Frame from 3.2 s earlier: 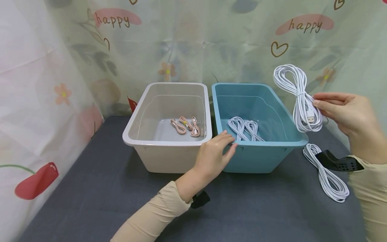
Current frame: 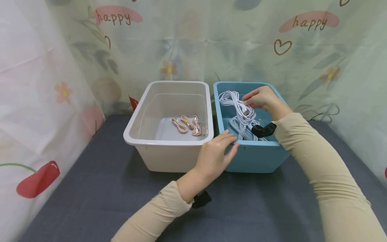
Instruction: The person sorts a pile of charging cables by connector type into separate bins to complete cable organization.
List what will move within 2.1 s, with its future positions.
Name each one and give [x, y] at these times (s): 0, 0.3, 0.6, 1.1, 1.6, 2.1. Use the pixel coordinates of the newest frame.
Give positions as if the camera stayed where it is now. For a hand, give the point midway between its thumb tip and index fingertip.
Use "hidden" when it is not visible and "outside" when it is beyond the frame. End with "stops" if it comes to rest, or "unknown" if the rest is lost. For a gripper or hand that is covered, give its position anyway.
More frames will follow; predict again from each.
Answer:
coiled white USB cable: [238, 105] [233, 126] stops
right hand: [242, 102] [239, 103] [239, 100] [248, 92] [258, 98] [270, 107]

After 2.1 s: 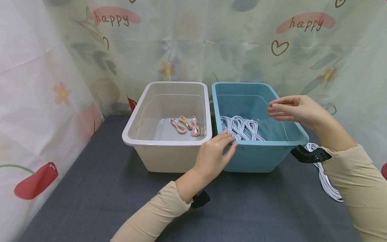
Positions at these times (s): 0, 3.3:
right hand: [267, 107] [321, 167]

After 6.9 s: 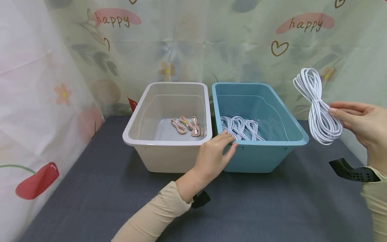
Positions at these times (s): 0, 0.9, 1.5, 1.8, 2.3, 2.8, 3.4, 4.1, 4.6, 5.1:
coiled white USB cable: hidden [288, 93] [277, 91] [271, 91] [262, 93] [256, 95] [255, 98] [254, 102] [254, 103] [246, 128]

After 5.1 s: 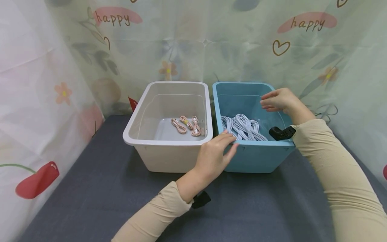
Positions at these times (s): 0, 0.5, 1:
right hand: [257, 101] [256, 97] [254, 89]

